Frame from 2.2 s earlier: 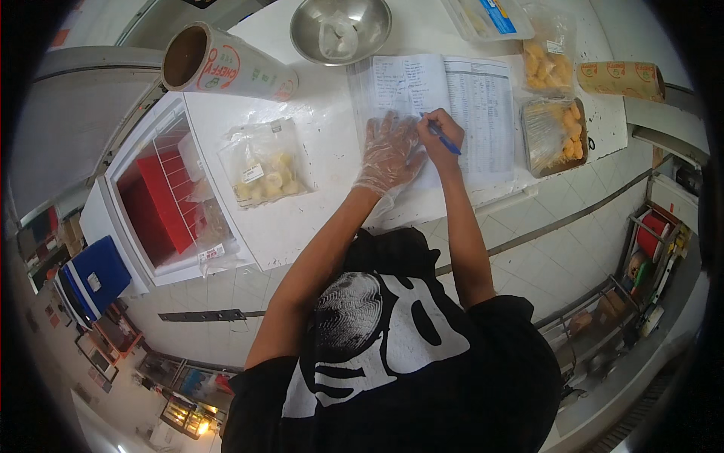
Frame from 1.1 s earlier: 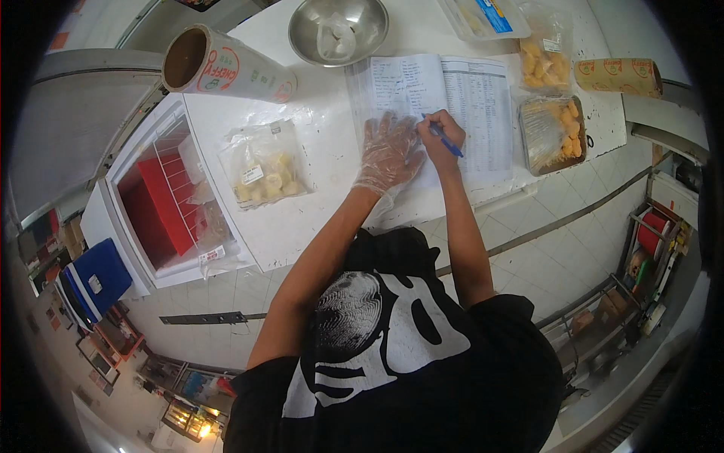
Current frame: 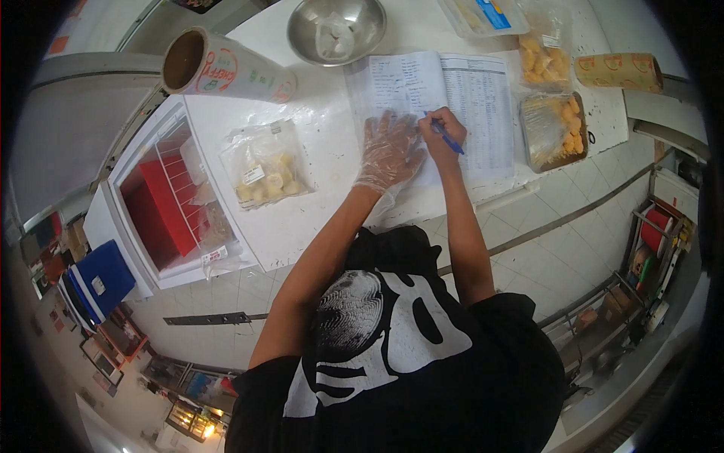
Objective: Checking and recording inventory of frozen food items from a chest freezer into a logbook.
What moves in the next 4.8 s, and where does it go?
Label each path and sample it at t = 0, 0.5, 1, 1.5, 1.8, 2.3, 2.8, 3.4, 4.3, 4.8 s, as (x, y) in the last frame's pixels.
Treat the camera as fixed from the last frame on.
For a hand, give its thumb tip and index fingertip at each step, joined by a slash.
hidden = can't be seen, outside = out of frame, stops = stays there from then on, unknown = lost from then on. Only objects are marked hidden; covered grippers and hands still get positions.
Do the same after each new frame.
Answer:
blue ballpoint pen: (446, 135) (447, 135) (448, 136) (446, 135) (460, 134) (467, 127) (470, 124) (469, 127) (474, 127) (477, 125)
clear bag of pale yellow frozen pieces: (266, 166) (266, 166) (266, 166) (266, 166) (266, 166) (266, 166) (271, 152) stops
left hand: (421, 152)/(416, 129) (422, 154)/(417, 127) (421, 153)/(417, 126) (420, 153)/(416, 127) (424, 156)/(420, 127) (317, 188)/(278, 168) (316, 158)/(286, 144) (290, 141)/(277, 140) (279, 199)/(257, 187) (284, 193)/(257, 184)
right hand: (428, 115)/(432, 117) (429, 116)/(433, 117) (428, 116)/(433, 118) (429, 116)/(433, 118) (438, 116)/(440, 117) (446, 108)/(444, 109) (449, 106)/(446, 108) (449, 107)/(446, 109) (453, 109)/(450, 109) (456, 106)/(454, 107)

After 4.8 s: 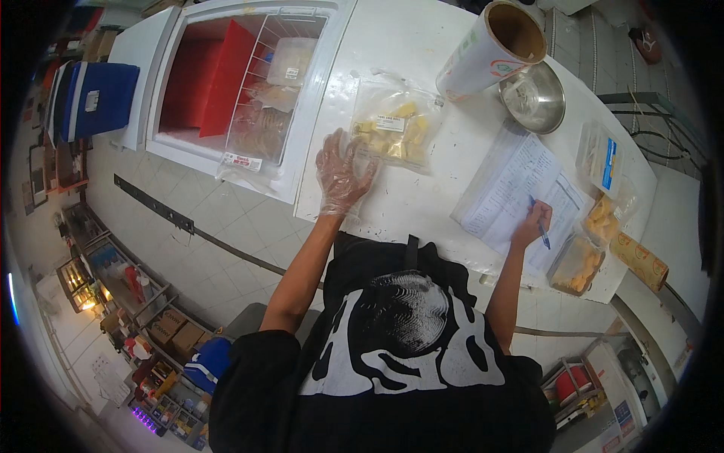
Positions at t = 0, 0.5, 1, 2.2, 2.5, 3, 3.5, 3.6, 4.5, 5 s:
blue ballpoint pen: (541, 225) (540, 226) (539, 226) (538, 225) (538, 226) (527, 224) (522, 223) (521, 222) (523, 224) (532, 221)
left hand: (373, 162)/(358, 136) (388, 158)/(376, 130) (404, 173)/(393, 148) (433, 145)/(418, 117) (420, 133)/(401, 106) (477, 190)/(485, 165) (498, 212)/(504, 197) (498, 211)/(503, 196) (501, 212)/(507, 194) (377, 95)/(349, 81)
right hand: (538, 203)/(535, 202) (537, 203)/(535, 202) (538, 203)/(534, 202) (537, 201)/(534, 203) (538, 203)/(534, 203) (527, 202)/(528, 199) (521, 199)/(522, 203) (521, 198)/(522, 202) (525, 203)/(526, 203) (534, 199)/(533, 196)

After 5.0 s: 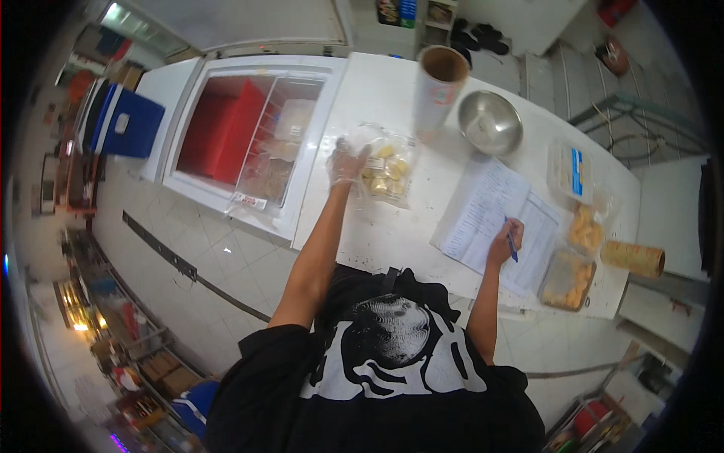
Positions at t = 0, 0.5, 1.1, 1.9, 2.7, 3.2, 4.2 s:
blue ballpoint pen: (511, 242) (485, 252) (360, 173) (356, 180) (361, 177) (404, 230) (446, 228)
clear bag of pale yellow frozen pieces: (382, 166) (385, 166) (287, 131) (286, 114) (297, 97) stops
clear bag of golden nuggets: hidden hidden hidden hidden (283, 147) (342, 159) (414, 195)
left hand: (362, 144)/(340, 133) (364, 167)/(367, 156) (275, 126)/(279, 119) (278, 103)/(271, 90) (273, 129)/(277, 126) (327, 134)/(332, 134) (389, 238)/(398, 238)
right hand: (509, 222)/(508, 219) (485, 230)/(475, 227) (358, 155)/(361, 152) (356, 163)/(360, 162) (362, 157)/(362, 158) (406, 202)/(399, 196) (443, 210)/(442, 206)

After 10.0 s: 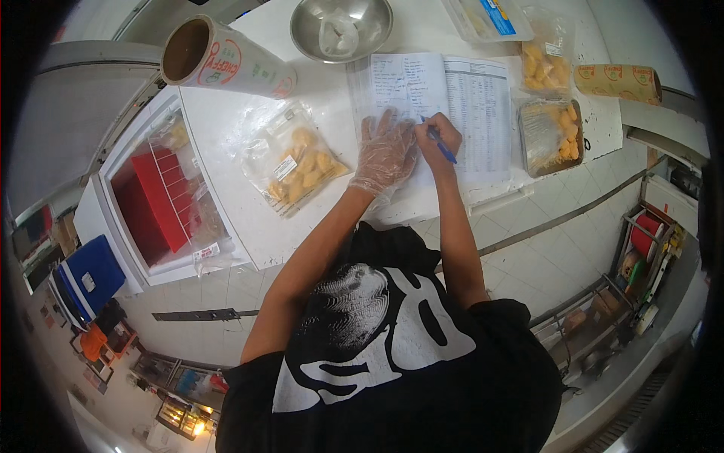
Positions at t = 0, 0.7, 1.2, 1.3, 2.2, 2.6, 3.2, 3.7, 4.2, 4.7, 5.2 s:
blue ballpoint pen: (440, 144) (439, 144) (443, 144) (442, 143) (448, 147) (442, 145) (444, 145) (445, 144) (454, 146) (458, 138) (457, 139)
left hand: (411, 152)/(413, 130) (411, 151)/(411, 129) (413, 154)/(416, 128) (411, 154)/(414, 128) (414, 151)/(415, 131) (412, 151)/(412, 130) (413, 150)/(412, 130) (413, 151)/(414, 131) (385, 169)/(383, 141) (311, 211)/(286, 188) (317, 193)/(290, 168)
right hand: (422, 123)/(427, 125) (422, 122)/(427, 125) (426, 122)/(431, 126) (424, 121)/(429, 125) (431, 124)/(435, 128) (428, 122)/(432, 126) (430, 122)/(434, 127) (432, 121)/(436, 126) (440, 123)/(439, 125) stops

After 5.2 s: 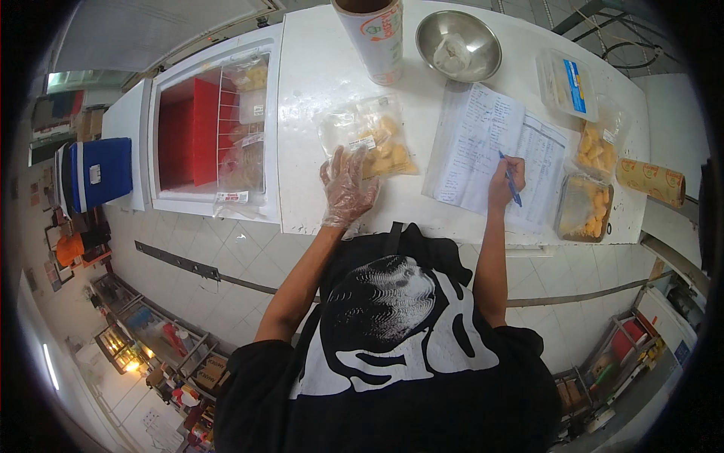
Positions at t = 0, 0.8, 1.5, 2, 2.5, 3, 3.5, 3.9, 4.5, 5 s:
left hand: (375, 181)/(363, 148) (364, 168)/(354, 151) (371, 186)/(358, 154) (387, 193)/(380, 161) (404, 192)/(398, 153) (415, 152)/(403, 113) (474, 183)/(479, 165) (473, 181)/(479, 163) (472, 180)/(478, 161) (367, 182)/(367, 169)

